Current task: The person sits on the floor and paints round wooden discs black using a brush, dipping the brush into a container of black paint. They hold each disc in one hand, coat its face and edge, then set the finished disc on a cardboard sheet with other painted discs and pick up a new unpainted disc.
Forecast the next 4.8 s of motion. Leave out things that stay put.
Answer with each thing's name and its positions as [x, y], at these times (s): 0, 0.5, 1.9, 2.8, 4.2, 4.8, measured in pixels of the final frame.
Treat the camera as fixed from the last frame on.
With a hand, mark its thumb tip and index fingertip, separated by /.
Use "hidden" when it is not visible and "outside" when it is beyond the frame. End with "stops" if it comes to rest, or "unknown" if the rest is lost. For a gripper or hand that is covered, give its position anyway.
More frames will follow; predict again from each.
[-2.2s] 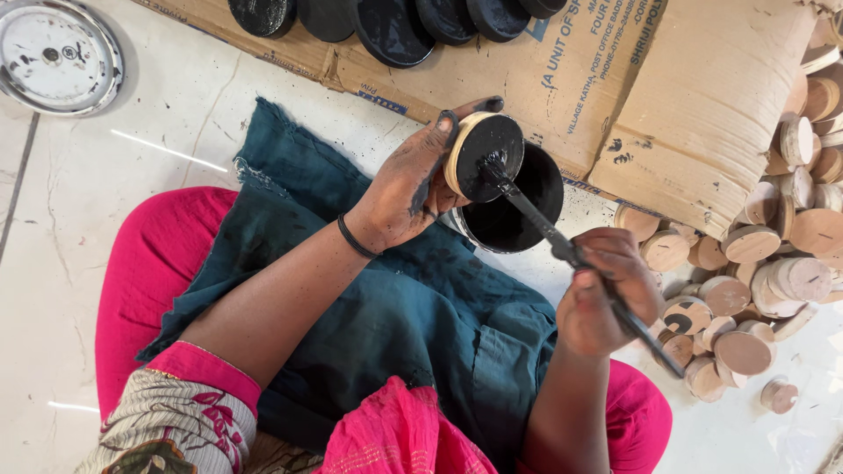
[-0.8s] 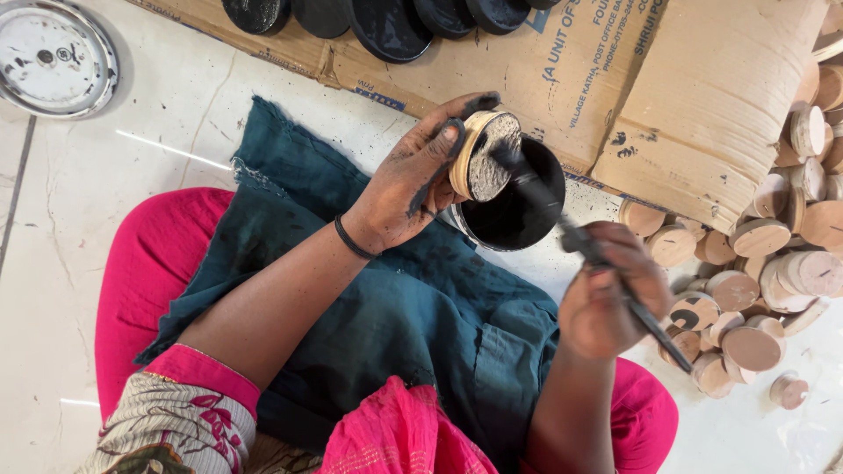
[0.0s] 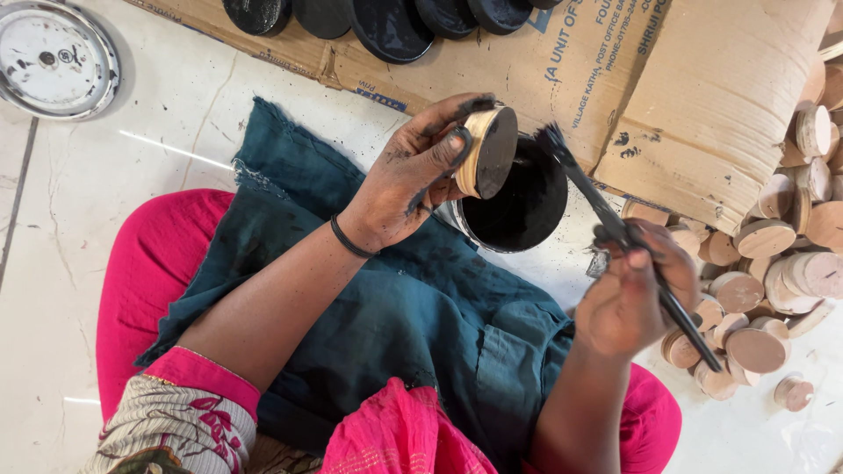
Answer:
round wooden disc: [486, 153] [489, 149] [509, 174] [501, 167] [536, 125] [505, 101]
black paintbrush: [630, 246] [613, 261] [639, 326] [577, 292] [576, 182] [599, 214]
left hand: [457, 136]/[481, 97] [464, 190]/[478, 93] [481, 213]/[509, 123] [501, 214]/[493, 107] [553, 168]/[520, 82] [533, 124]/[513, 45]
right hand: [636, 259]/[638, 239] [624, 266]/[615, 252] [627, 305]/[636, 297] [568, 288]/[587, 284] [568, 165]/[576, 170] [587, 203]/[593, 195]

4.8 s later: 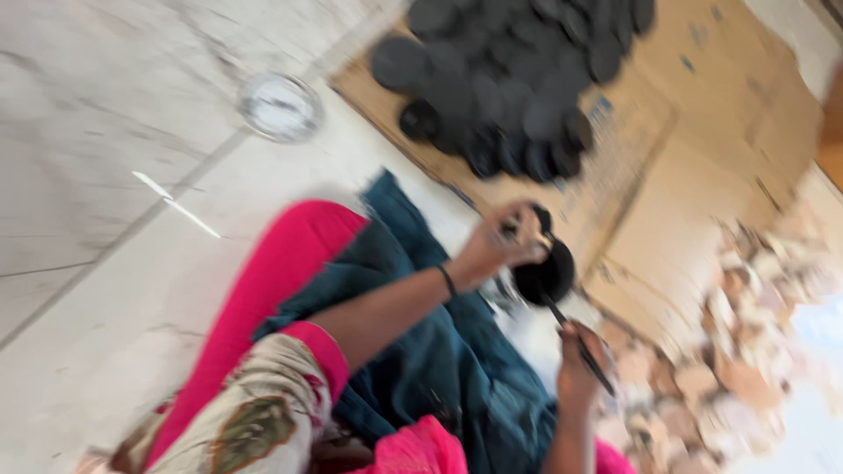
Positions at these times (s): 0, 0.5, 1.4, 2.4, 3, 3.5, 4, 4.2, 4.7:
round wooden disc: [532, 228] [533, 250] [533, 271] [536, 277] [539, 272] [544, 280] [542, 273] stops
black paintbrush: [574, 337] [587, 363] [629, 403] [590, 378] [602, 412] [616, 410] [589, 401] [588, 400] [596, 402]
left hand: [549, 245]/[542, 198] [521, 280]/[540, 216] [524, 306]/[535, 239] [531, 311]/[540, 239] [524, 310]/[542, 238] [538, 316]/[539, 243] [530, 312]/[543, 234] stops
right hand: [567, 326]/[571, 321] [586, 349]/[580, 347] [623, 385]/[620, 384] [594, 375]/[604, 376] [601, 393]/[611, 397] [623, 403]/[629, 402] [589, 384]/[603, 390] [585, 382]/[599, 391] [599, 388]/[608, 388]

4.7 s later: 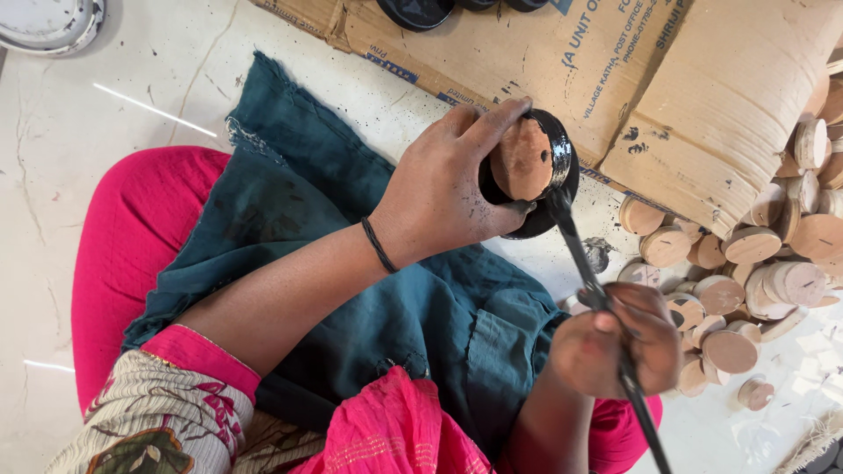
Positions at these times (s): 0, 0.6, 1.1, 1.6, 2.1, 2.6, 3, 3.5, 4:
black paintbrush: [610, 329] [628, 290] [595, 279] [614, 320] [646, 323] [623, 288] [609, 289] [597, 285] [613, 318]
left hand: [514, 212]/[524, 99] [518, 216]/[526, 106] [523, 213]/[518, 98] [511, 209]/[533, 107] [489, 202]/[535, 121] [510, 215]/[512, 106] [510, 213]/[503, 105] [503, 206]/[506, 103] [506, 199]/[501, 91]
right hand: [613, 315]/[628, 307] [626, 296]/[641, 282] [582, 288]/[614, 271] [613, 306]/[628, 292] [635, 308]/[647, 299] [628, 294]/[645, 290] [603, 293]/[618, 286] [596, 289]/[609, 282] [603, 301]/[619, 296]

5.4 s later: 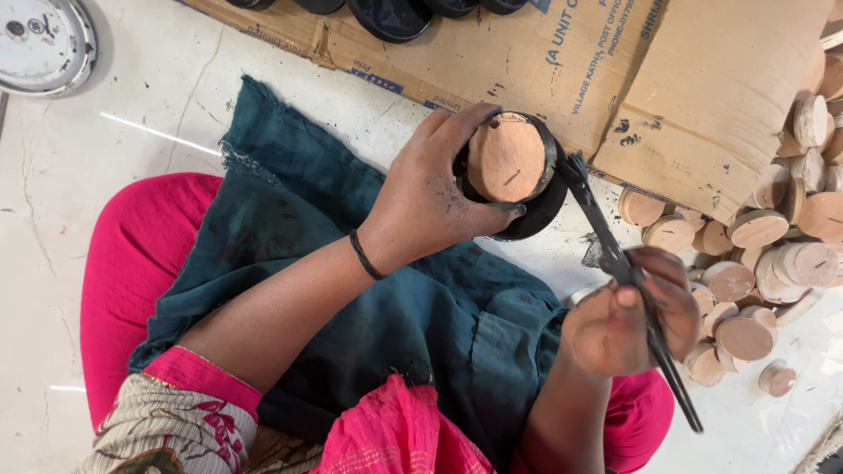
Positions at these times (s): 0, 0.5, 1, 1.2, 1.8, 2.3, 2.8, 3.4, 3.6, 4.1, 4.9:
round wooden disc: [510, 158] [507, 155] [498, 146] [500, 145] [502, 149] [503, 150] [504, 156] [506, 171] [507, 182] stops
black paintbrush: [630, 287] [610, 276] [579, 298] [613, 326] [642, 299] [629, 288] [619, 307] [646, 283] [629, 318] [611, 312] [655, 343]
left hand: [508, 210]/[489, 104] [514, 206]/[485, 107] [512, 201]/[478, 112] [511, 202]/[475, 112] [508, 209]/[482, 107] [503, 207]/[489, 108] [493, 211]/[490, 103] [479, 225]/[501, 114] [475, 232]/[513, 130] [473, 230]/[516, 140] [476, 215]/[519, 141]
right hand: [621, 294]/[632, 280] [600, 276]/[624, 259] [548, 293]/[576, 285] [593, 309]/[609, 297] [645, 303]/[646, 286] [639, 301]/[644, 283] [623, 315]/[624, 291] [655, 295]/[659, 275] [628, 305]/[632, 290] [586, 312]/[610, 293] [633, 328]/[644, 312]

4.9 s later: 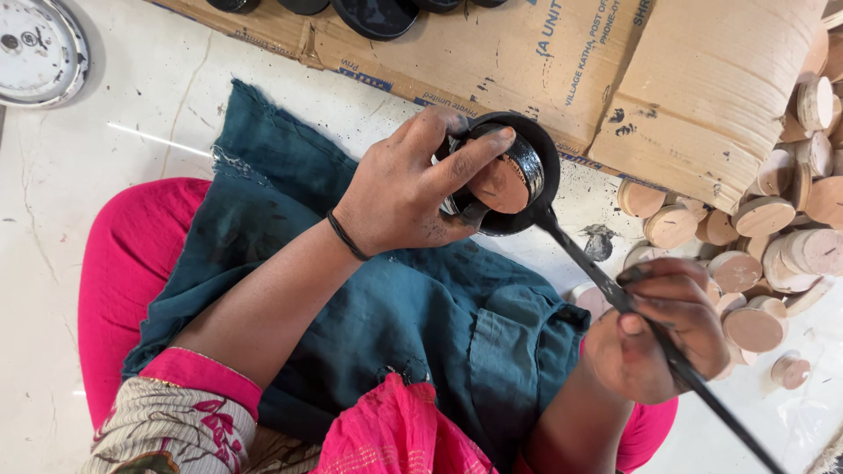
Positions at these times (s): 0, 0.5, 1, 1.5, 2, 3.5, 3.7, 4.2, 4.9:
round wooden disc: [504, 175] [503, 169] [499, 159] [471, 134] [470, 124] [496, 177] [493, 178] [491, 166] [493, 161]
black paintbrush: [655, 336] [649, 336] [648, 283] [548, 253] [538, 233] [646, 265] [679, 264] [582, 256] [621, 289]
left hand: [472, 211]/[510, 134] [471, 213]/[504, 127] [475, 211]/[492, 99] [439, 194]/[466, 84] [462, 179]/[457, 60] [473, 227]/[495, 141] [471, 204]/[501, 141] [447, 167]/[489, 122] [439, 138]/[490, 128]
right hand: [632, 321]/[643, 304] [629, 322]/[641, 305] [650, 295]/[657, 274] [522, 227]/[532, 216] [519, 214]/[527, 206] [664, 258]/[649, 253] [726, 276]/[712, 282] [615, 291]/[612, 267] [632, 307]/[629, 294]

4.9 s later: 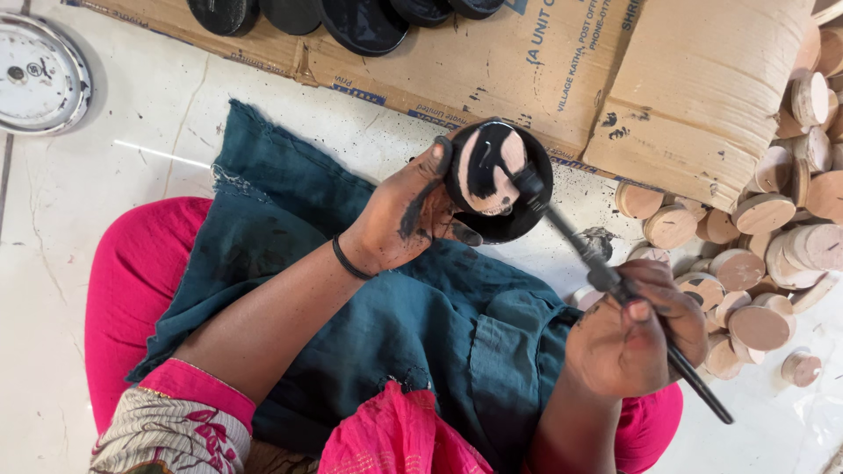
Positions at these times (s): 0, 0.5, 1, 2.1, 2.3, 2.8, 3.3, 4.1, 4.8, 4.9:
round wooden disc: [489, 169] [496, 174] [495, 168] [501, 179] [500, 176] [501, 174] [499, 176] [498, 178] stops
black paintbrush: [620, 292] [617, 276] [609, 299] [600, 275] [588, 301] [607, 299] [625, 295] [612, 284] [603, 293] [625, 309]
left hand: [434, 149]/[485, 136] [444, 151]/[494, 127] [445, 154]/[490, 119] [463, 162]/[497, 130] [460, 162]/[492, 127] [463, 160]/[493, 126] [459, 160]/[490, 127] [461, 164]/[492, 130] [468, 170]/[496, 130] [468, 170]/[496, 130]
right hand: [632, 310]/[628, 296] [638, 298]/[643, 282] [619, 305]/[626, 289] [613, 307]/[619, 279] [585, 322]/[597, 296] [611, 312]/[617, 291] [630, 296]/[631, 280] [623, 293]/[628, 276] [617, 305]/[623, 287] [624, 309]/[626, 292]

